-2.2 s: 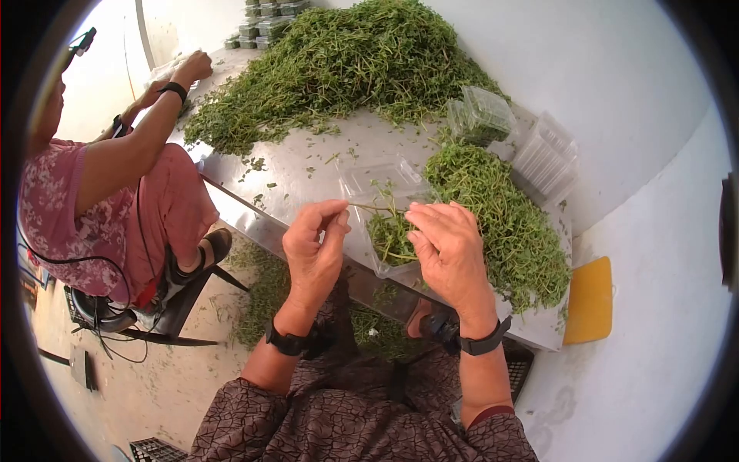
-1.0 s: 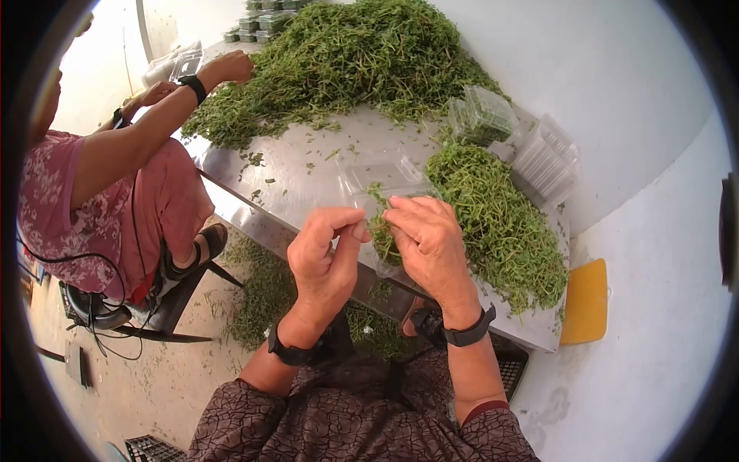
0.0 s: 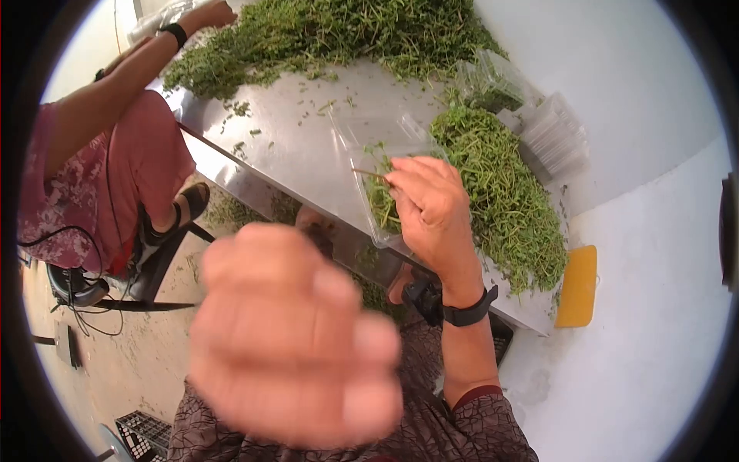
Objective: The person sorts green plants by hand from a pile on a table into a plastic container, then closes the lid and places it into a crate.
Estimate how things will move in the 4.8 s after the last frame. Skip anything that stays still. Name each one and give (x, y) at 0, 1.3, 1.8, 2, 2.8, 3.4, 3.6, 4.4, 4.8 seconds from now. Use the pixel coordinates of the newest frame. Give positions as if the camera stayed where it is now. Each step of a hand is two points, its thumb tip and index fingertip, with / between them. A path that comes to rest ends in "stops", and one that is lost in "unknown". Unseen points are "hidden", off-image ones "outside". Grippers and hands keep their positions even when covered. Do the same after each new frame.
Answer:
clear plastic clamshell container: (385, 167) (385, 167) (385, 167) (385, 167) (385, 167) (385, 167) (385, 167) (423, 170) (425, 175)
green sprig with brownish stem: (379, 176) (384, 164) (384, 164) (382, 163) (394, 177) (416, 164) hidden hidden hidden
left hand: (334, 400)/(377, 426) (139, 357)/(175, 338) (284, 360)/(263, 329) (363, 277)/(382, 219) (372, 187)/(376, 180) (388, 168)/(403, 151) (381, 170)/(401, 144) (416, 206)/(412, 187) (432, 234)/(425, 211)
right hand: (397, 191)/(393, 179) (398, 188)/(393, 174) (396, 190)/(393, 176) (396, 190)/(393, 176) (412, 182)/(406, 171) (431, 181)/(433, 161) (454, 193)/(458, 175) (475, 237)/(482, 219) (469, 243)/(475, 228)

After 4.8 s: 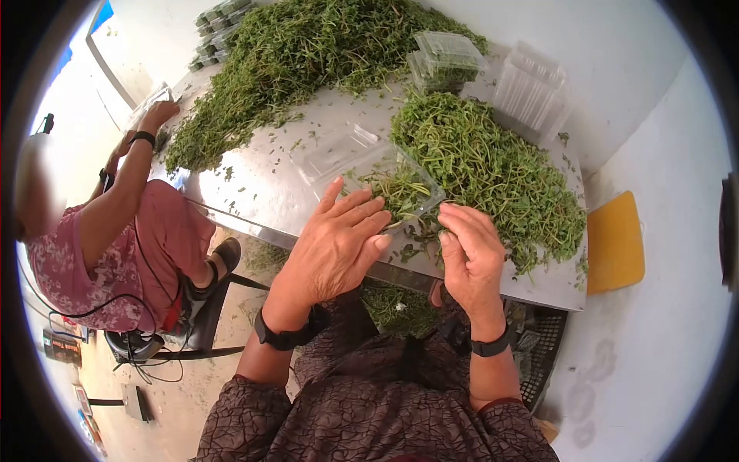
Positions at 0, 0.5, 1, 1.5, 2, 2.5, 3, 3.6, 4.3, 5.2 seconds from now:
clear plastic clamshell container: (375, 182) (370, 181) (357, 179) (346, 182) (348, 187) (348, 182) (351, 190) (357, 180) (338, 180) (346, 190)
small bunch of green sprigs: hidden hidden hidden hidden hidden hidden hidden hidden (457, 166) (454, 145)
left hand: (387, 237)/(386, 215) (390, 231)/(385, 216) (360, 254)/(360, 234) (337, 252)/(344, 229) (335, 253)/(350, 237) (334, 254)/(351, 236) (340, 252)/(346, 226) (351, 251)/(359, 232) (302, 246)/(311, 227) (324, 253)/(331, 238)
right hand: (444, 234)/(443, 217) (433, 240)/(438, 221) (427, 232)/(430, 224) (414, 247)/(419, 236) (420, 238)/(414, 230) (406, 215)/(402, 212) (404, 242)/(399, 218) (393, 236)/(400, 222) (453, 158)/(456, 152) (470, 118)/(463, 116)

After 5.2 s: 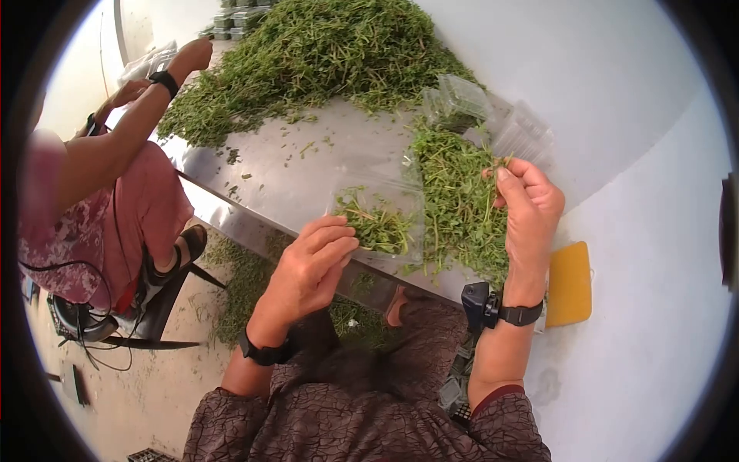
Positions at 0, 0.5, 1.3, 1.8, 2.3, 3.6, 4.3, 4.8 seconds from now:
small bunch of green sprigs: (483, 185) (369, 212) hidden hidden hidden hidden hidden hidden
right hand: (500, 167)/(492, 164) (457, 186)/(459, 176) (490, 190)/(489, 193) (475, 213)/(484, 214) (506, 203)/(508, 209) (483, 219)/(493, 209) (486, 210)/(493, 215) (500, 210)/(501, 208)

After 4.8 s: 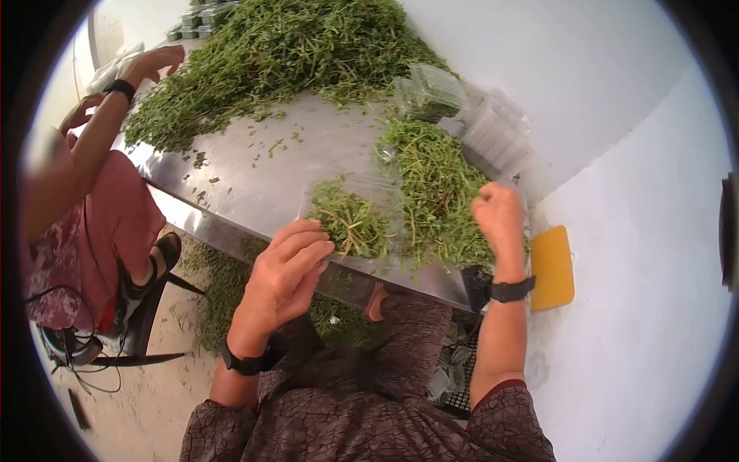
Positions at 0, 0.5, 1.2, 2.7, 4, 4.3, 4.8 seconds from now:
clear plastic clamshell container: (354, 196) (352, 197) (356, 197) (356, 197) (370, 205) stops
small bunch of green sprigs: (469, 210) (384, 208) hidden hidden hidden hidden hidden
left hand: (315, 264)/(329, 246) (317, 266)/(331, 246) (353, 279)/(356, 228) (287, 223)/(297, 210) (362, 268)/(356, 247) (323, 266)/(336, 256) (353, 225)/(363, 205)
right hand: (479, 201)/(480, 199) (401, 191)/(400, 183) (373, 270)/(380, 240) (409, 267)/(413, 252) stops

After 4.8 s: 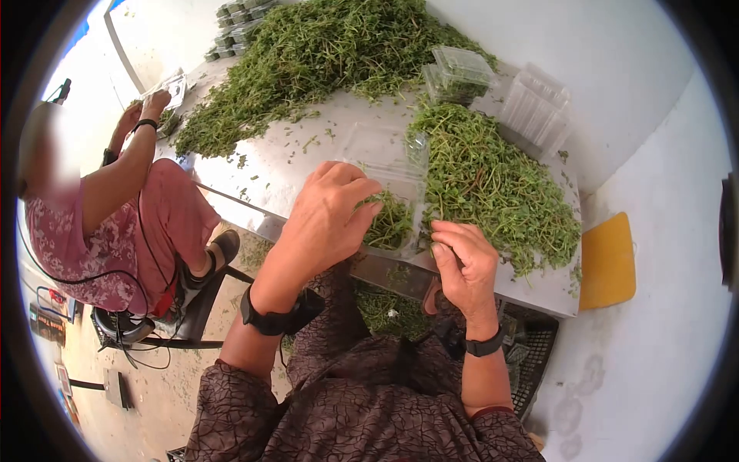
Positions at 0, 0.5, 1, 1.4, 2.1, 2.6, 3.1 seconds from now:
clear plastic clamshell container: (383, 189) (380, 188) (381, 187) (381, 185) (368, 180) (374, 185) (376, 184)
short brown stem: hidden hidden hidden (401, 196) (391, 197) (413, 177) hidden
left hand: (368, 206)/(376, 186) (381, 212)/(376, 198) (370, 208)/(372, 203) (369, 208)/(371, 204) (370, 211)/(371, 208) (375, 209)/(374, 202) (375, 203)/(374, 197)
right hand: (435, 245)/(437, 235) (434, 245)/(435, 237) (444, 222)/(441, 212) (408, 200)/(401, 188) (401, 200)/(402, 199) (422, 179)/(423, 182) (470, 198)/(466, 192)

